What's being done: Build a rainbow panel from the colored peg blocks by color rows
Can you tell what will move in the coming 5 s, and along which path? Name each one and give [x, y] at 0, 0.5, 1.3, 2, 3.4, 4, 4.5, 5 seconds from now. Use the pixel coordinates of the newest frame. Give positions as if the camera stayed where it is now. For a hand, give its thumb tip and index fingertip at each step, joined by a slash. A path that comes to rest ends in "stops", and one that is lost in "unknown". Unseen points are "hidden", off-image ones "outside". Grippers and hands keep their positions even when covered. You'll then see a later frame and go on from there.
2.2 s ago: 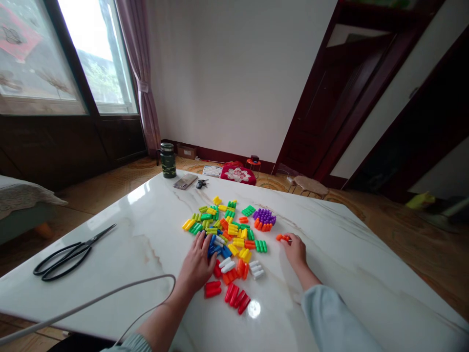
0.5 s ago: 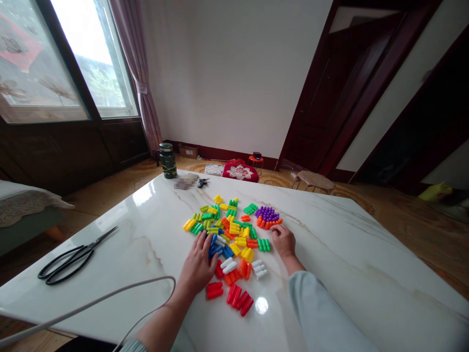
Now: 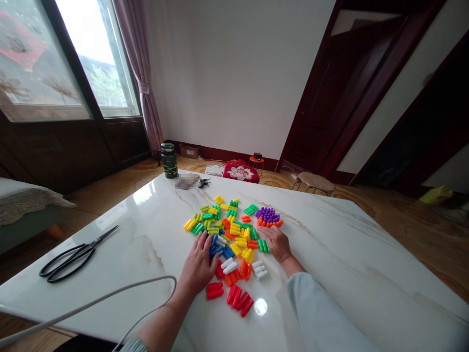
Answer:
orange peg block: [245, 270] [245, 270] [244, 271] [246, 271] [261, 230] [261, 229] [261, 224] [261, 224]
right hand: [269, 237]/[257, 228] [268, 236]/[257, 229] [250, 275]/[235, 267] [247, 276]/[238, 263] [265, 231]/[261, 229] [262, 241]/[257, 241] [263, 241]/[257, 233] [259, 237]/[255, 236]

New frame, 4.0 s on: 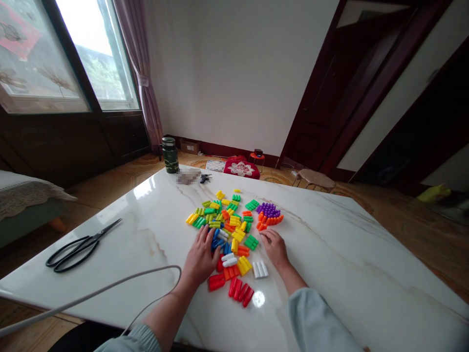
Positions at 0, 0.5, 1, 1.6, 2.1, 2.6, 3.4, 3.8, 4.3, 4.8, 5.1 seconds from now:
orange peg block: [247, 213] [247, 213] [247, 213] [247, 213] [247, 213] [248, 214] [271, 211] [275, 227] [274, 224] stops
small yellow peg block: [237, 191] [237, 191] [237, 191] [235, 190] [226, 202] stops
right hand: [264, 235]/[259, 235] [264, 236]/[258, 227] [260, 231]/[257, 230] [236, 191]/[235, 193] [229, 193]/[228, 197] [252, 211]/[244, 209] [270, 212]/[272, 208] [276, 230]/[275, 226] [276, 227]/[274, 228] [271, 241]/[264, 234] [270, 251]/[264, 239]

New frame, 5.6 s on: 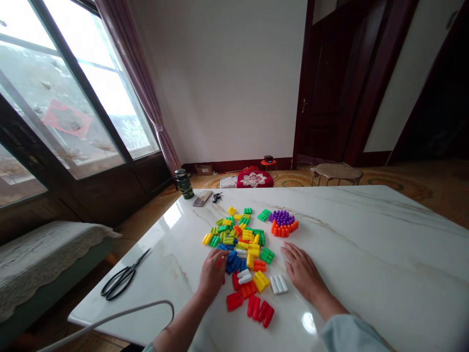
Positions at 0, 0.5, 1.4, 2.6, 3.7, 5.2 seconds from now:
orange peg block: [238, 231] [244, 237] [241, 240] [281, 243] [286, 241] [286, 246]
left hand: [227, 255]/[231, 254] [239, 240]/[247, 239] [242, 244]/[243, 235] [275, 239]/[275, 240] [230, 239]/[224, 224] [234, 264]/[223, 248]
right hand: [288, 261]/[279, 249] [288, 261]/[280, 248] [288, 261]/[280, 249] [289, 262]/[281, 249] [289, 261]/[282, 249] [284, 245]/[287, 241]

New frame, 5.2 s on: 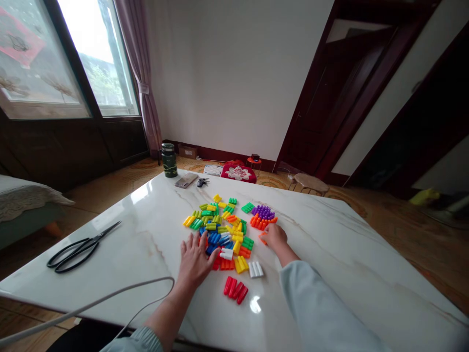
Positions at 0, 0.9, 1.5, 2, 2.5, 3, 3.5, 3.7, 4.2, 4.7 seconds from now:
orange peg block: [264, 238] [273, 227] [270, 225] stops
red peg block: [231, 287] [231, 287] [231, 287] [231, 287] [231, 287] [231, 287] [226, 283] [220, 274] [215, 272] [215, 272]
right hand: [262, 237]/[265, 233] [269, 228]/[276, 225] [268, 226]/[273, 227] [263, 227]/[260, 229] [245, 222]/[244, 216] [246, 252]/[243, 248] [230, 295]/[223, 279] [224, 282]/[219, 273] [251, 251]/[249, 248] [246, 252]/[248, 245]

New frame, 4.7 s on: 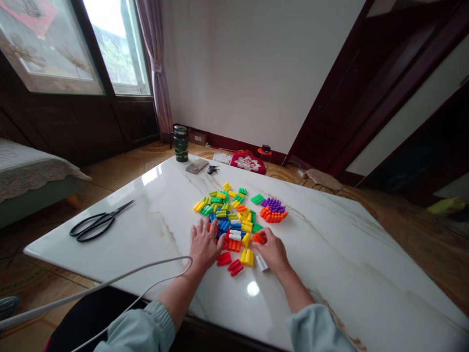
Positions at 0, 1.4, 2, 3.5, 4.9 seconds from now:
orange peg block: [259, 238] [286, 219] stops
orange peg block: [241, 208] [241, 208] [241, 208] [265, 222] [265, 215]
left hand: [223, 234]/[216, 220] [222, 234]/[216, 220] [222, 234]/[216, 220] [222, 234]/[216, 220] [220, 237]/[225, 233]
right hand: [255, 243]/[257, 236] [287, 224]/[291, 215] [286, 222]/[287, 215] [265, 224]/[263, 222] [279, 252]/[279, 243]

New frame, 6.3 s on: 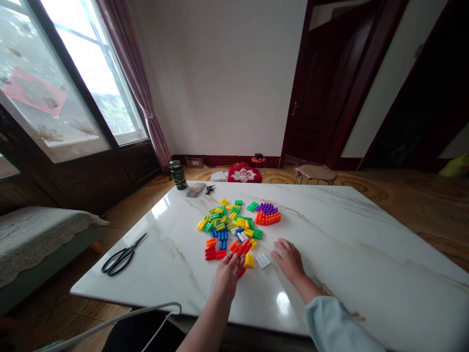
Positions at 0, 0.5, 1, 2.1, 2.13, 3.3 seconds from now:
orange peg block: [211, 242] [211, 242] [211, 242] [210, 242] [209, 241] [247, 258]
red peg block: [241, 272] [256, 260] hidden [243, 253] [243, 253] hidden
right hand: [275, 249]/[273, 243] [249, 259]/[250, 258] [236, 252]/[239, 244] [223, 284]/[214, 275] [223, 283]/[215, 273] [243, 258]/[247, 252]

